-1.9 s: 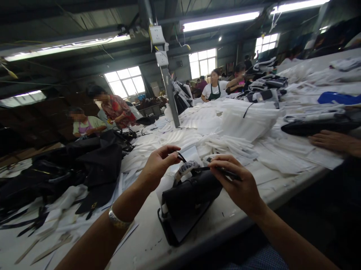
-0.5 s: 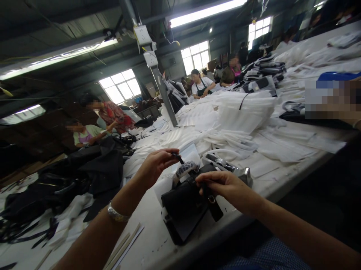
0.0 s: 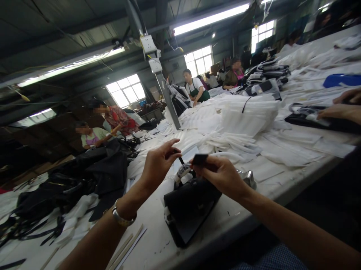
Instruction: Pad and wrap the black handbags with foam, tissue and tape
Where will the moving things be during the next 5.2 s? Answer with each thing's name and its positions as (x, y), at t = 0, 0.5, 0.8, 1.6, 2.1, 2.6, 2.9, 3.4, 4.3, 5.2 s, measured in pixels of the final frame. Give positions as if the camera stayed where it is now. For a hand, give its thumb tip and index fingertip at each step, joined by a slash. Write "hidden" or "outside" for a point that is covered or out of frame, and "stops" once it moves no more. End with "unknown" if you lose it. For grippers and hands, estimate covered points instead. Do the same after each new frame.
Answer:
black leather strap tag: (199, 160) (193, 151) (194, 150) (189, 157) (188, 161) (187, 158) (183, 157) (185, 157) (180, 155) hidden
left hand: (182, 155)/(180, 139) (187, 158)/(183, 145) (182, 155)/(182, 146) (188, 160)/(181, 140) (187, 160)/(184, 144) (183, 152)/(178, 143) (181, 149)/(174, 140) (183, 152)/(177, 143) (175, 147)/(168, 138) (190, 172)/(188, 164)
right hand: (193, 167)/(189, 163) (186, 159)/(185, 160) (188, 157)/(188, 162) (190, 163)/(192, 170) (190, 163)/(189, 166) (191, 151)/(189, 153) (193, 163)/(185, 163) (186, 157)/(181, 151) (190, 163)/(187, 163) (194, 169)/(187, 161)

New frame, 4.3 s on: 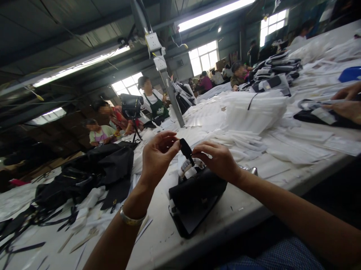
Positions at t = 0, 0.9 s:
left hand: (180, 141)/(174, 133) (195, 166)/(192, 159)
right hand: (195, 157)/(192, 158) (198, 164)/(192, 157)

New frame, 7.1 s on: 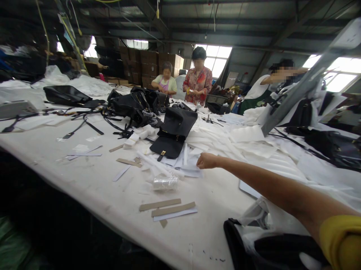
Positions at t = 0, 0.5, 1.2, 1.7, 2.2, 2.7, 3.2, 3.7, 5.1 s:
white tissue sheet: (192, 163) (193, 164) outside outside outside outside outside outside outside
right hand: (196, 166)/(195, 164) (193, 157)/(193, 155) outside outside outside outside unknown

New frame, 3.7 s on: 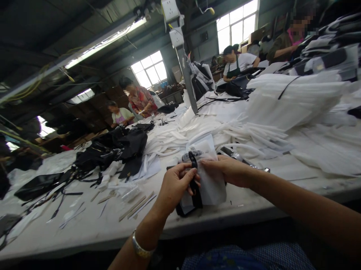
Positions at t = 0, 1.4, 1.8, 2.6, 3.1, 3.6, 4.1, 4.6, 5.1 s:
black leather strap tag: (196, 192) (203, 196) (199, 195) (199, 194) (202, 174) hidden hidden hidden hidden
white tissue sheet: (208, 182) (202, 195) (202, 193) (199, 195) (196, 196) (203, 194) (195, 199) (192, 198) (189, 192)
left hand: (199, 169)/(197, 167) (177, 191)/(190, 187) (201, 196)/(199, 188) (202, 200)/(197, 190) (202, 215)/(206, 225) (205, 181)/(207, 177) (178, 206)/(181, 194) (192, 208)/(192, 202) (197, 195)/(194, 186)
right hand: (201, 162)/(200, 170) (203, 183)/(202, 183) (202, 183)/(201, 178) (203, 197)/(206, 202) (202, 189)/(202, 191) (199, 192)/(199, 192) (201, 191)/(201, 194) (198, 186)/(197, 186) (197, 176)/(197, 178)

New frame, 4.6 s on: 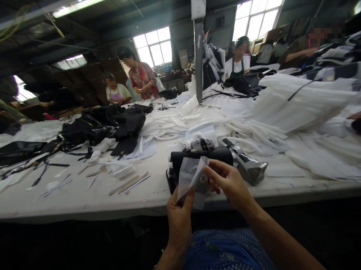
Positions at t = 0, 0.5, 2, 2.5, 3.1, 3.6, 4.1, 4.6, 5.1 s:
white tissue sheet: (193, 180) (190, 174) (191, 172) (191, 174) (205, 180) (205, 183) (203, 187) (206, 186) (203, 182)
left hand: (192, 189)/(191, 184) (200, 176)/(196, 169) (198, 175)/(187, 163) (199, 178)/(194, 170) (197, 192)/(205, 179) (201, 195)/(210, 186) (191, 182)/(198, 182) (208, 179)/(205, 174) (204, 176)/(200, 176)
right hand: (204, 168)/(201, 169) (204, 158)/(201, 161) (212, 156)/(208, 158) (203, 164)/(204, 168) (206, 168)/(208, 174) (202, 166)/(207, 175) (202, 162)/(205, 172) (203, 164)/(204, 171) (217, 177)/(215, 174)

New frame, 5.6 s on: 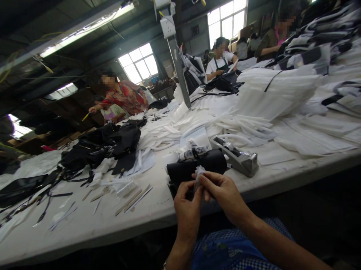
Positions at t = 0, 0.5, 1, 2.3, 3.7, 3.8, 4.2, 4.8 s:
white tissue sheet: (199, 180) (198, 191) (198, 194) (192, 181) stops
piece of clear tape: hidden hidden hidden hidden (256, 165) (260, 168) (202, 180) (197, 176)
left hand: (202, 184)/(200, 185) (186, 183)/(197, 179) (201, 196)/(201, 197) (197, 180)/(193, 172) (195, 180)/(189, 174) (195, 180)/(190, 174) (195, 180)/(193, 174) (194, 182)/(193, 176)
right hand: (198, 175)/(194, 176) (195, 168)/(193, 168) (195, 168)/(193, 168) (201, 162)/(201, 168) (259, 161)/(261, 166) (258, 164)/(261, 168) (204, 178)/(205, 180) (197, 176)/(195, 176)

